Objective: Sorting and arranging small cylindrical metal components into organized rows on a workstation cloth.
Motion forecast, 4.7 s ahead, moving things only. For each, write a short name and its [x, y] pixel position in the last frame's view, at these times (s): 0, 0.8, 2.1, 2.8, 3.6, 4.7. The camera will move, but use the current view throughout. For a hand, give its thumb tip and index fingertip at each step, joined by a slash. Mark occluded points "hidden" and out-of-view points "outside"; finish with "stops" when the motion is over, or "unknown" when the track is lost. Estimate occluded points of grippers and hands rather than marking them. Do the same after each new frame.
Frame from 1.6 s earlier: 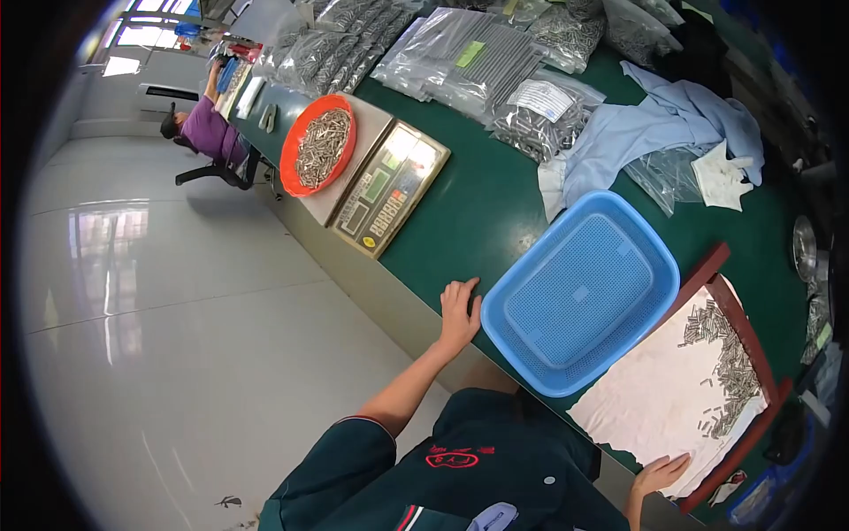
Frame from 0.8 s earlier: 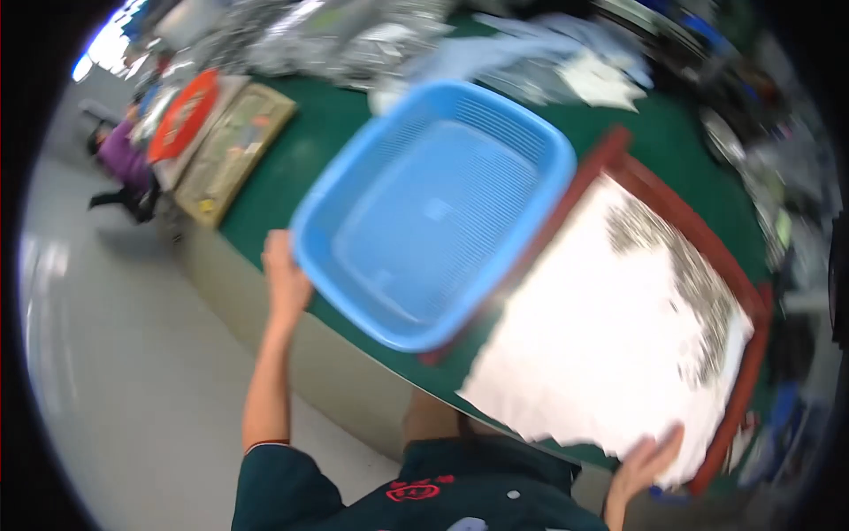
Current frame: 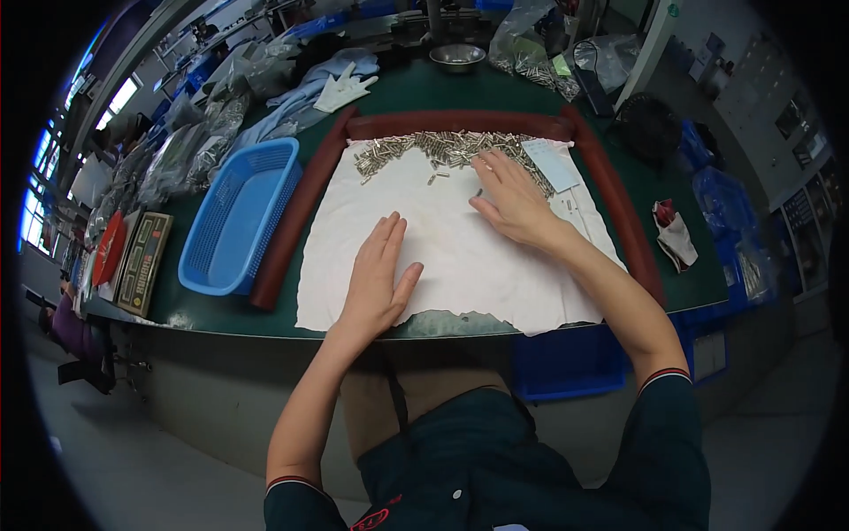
bunch of small metal cylinders: [377, 157] [374, 162] [430, 214] [442, 218] stops
left hand: [408, 267]/[400, 225] [365, 171]/[373, 157] [419, 227]/[430, 216] [429, 225]/[433, 217] [423, 242]/[422, 235] [419, 230]/[419, 220]
right hand: [473, 200]/[474, 162] [386, 164]/[380, 161] [448, 223]/[447, 219] [445, 241]/[445, 233] [464, 250]/[469, 247] [459, 222]/[458, 217]

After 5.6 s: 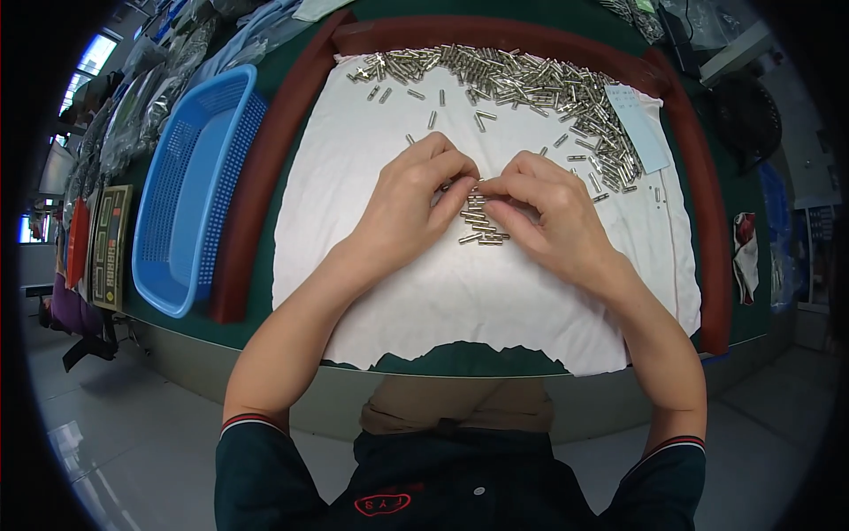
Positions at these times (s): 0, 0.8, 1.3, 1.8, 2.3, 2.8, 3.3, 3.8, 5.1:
left hand: [457, 186]/[462, 178] [450, 264]/[450, 264] [416, 199]/[417, 180] [441, 186]/[447, 171] [440, 192]/[460, 179] [429, 277]/[459, 231] [439, 251]/[439, 241] [433, 261]/[471, 243] [414, 242]/[459, 219]
right hand: [498, 206]/[486, 193] [500, 246]/[505, 241] [501, 208]/[501, 204] [505, 201]/[500, 193] [501, 205]/[501, 195] [520, 268]/[514, 220] [505, 254]/[513, 243] [515, 259]/[500, 239] [522, 259]/[494, 222]

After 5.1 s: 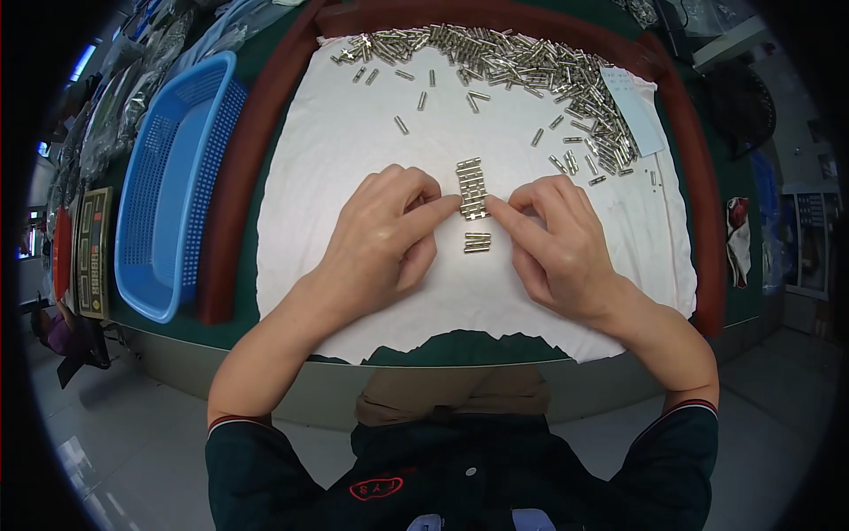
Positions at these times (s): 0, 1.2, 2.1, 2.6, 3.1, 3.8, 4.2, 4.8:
left hand: [407, 228]/[454, 202] [405, 224]/[458, 185] [407, 209]/[455, 163] [413, 218]/[456, 173] [408, 213]/[453, 189] [437, 231]/[448, 216] [454, 264]/[460, 218] [453, 250]/[455, 208]
right hand: [519, 242]/[491, 205] [529, 231]/[485, 178] [520, 206]/[478, 158] [513, 209]/[480, 165] [519, 207]/[485, 178] [506, 210]/[504, 205] [519, 181]/[522, 180] [524, 175]/[527, 175]

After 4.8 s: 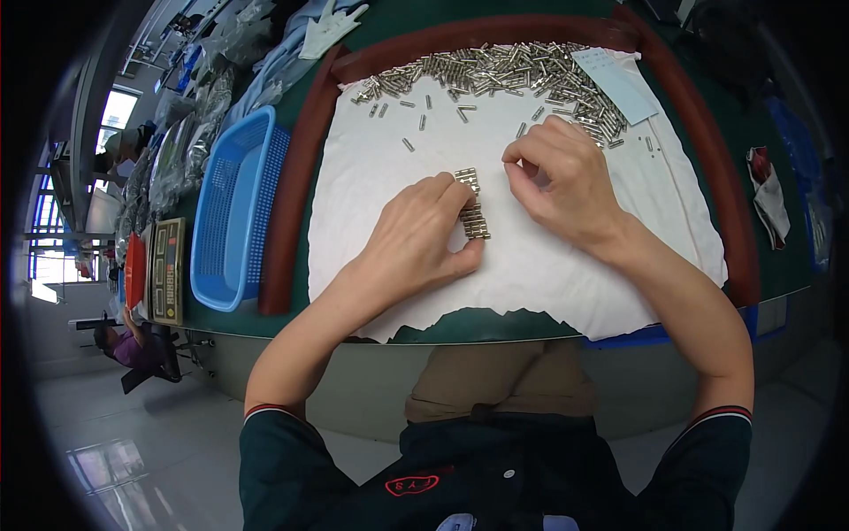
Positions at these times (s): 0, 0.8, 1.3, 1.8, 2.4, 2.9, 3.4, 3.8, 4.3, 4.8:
bunch of small metal cylinders: [472, 206] [472, 182] [467, 179] [467, 179] hidden hidden hidden [451, 177] [373, 187] hidden
left hand: [465, 241]/[460, 204] [457, 227]/[461, 223] [332, 192]/[323, 189] [283, 177]/[278, 162] [462, 195]/[454, 183] [450, 189]/[454, 178] [453, 184]/[451, 175] [445, 182]/[435, 178] [363, 165]/[374, 178] [374, 191]/[405, 200]
right hand: [514, 165]/[513, 163] [519, 171]/[517, 170] [519, 169]/[517, 169] [520, 160]/[515, 159] [519, 166]/[518, 166] [518, 165]/[516, 164] [518, 165]/[518, 164] [497, 183]/[503, 177] [443, 204]/[444, 204] [399, 223]/[401, 214]

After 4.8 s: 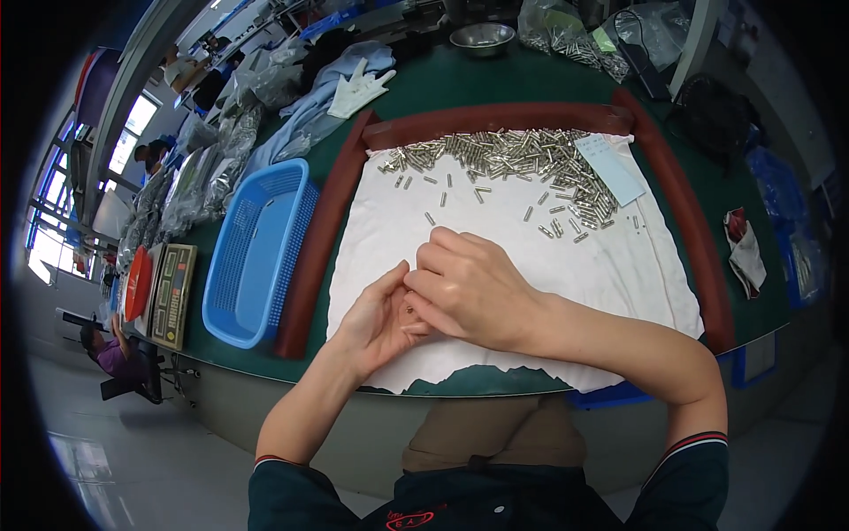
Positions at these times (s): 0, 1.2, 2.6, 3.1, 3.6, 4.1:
bunch of small metal cylinders: hidden [451, 146] [467, 239] [475, 254] [477, 283] [477, 283]
left hand: [395, 259]/[423, 270] [426, 165]/[428, 143] [446, 266]/[451, 241] [463, 258]/[470, 234] [435, 279]/[438, 268] [446, 265]/[450, 256]
right hand: [420, 291]/[423, 283] [466, 158]/[469, 141] [527, 252]/[522, 241] [501, 294]/[502, 282] [502, 279]/[503, 276] [505, 268]/[506, 264]

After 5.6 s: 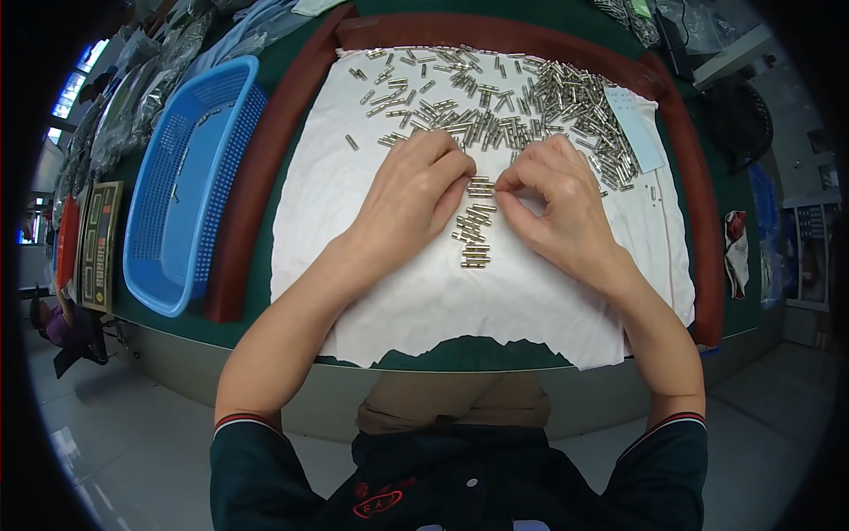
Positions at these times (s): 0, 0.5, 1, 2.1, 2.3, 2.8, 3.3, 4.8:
left hand: [451, 184]/[462, 170] [433, 208]/[449, 176] [425, 232]/[442, 215] [410, 299]/[456, 282] [412, 281]/[462, 259] [412, 283]/[461, 262] [410, 270]/[462, 245] [408, 241]/[462, 197]
right hand: [504, 197]/[505, 191] [514, 201]/[512, 196] [515, 235]/[518, 231] [514, 299]/[497, 282] [514, 287]/[502, 265] [511, 286]/[496, 268] [510, 268]/[488, 246] [519, 245]/[493, 208]

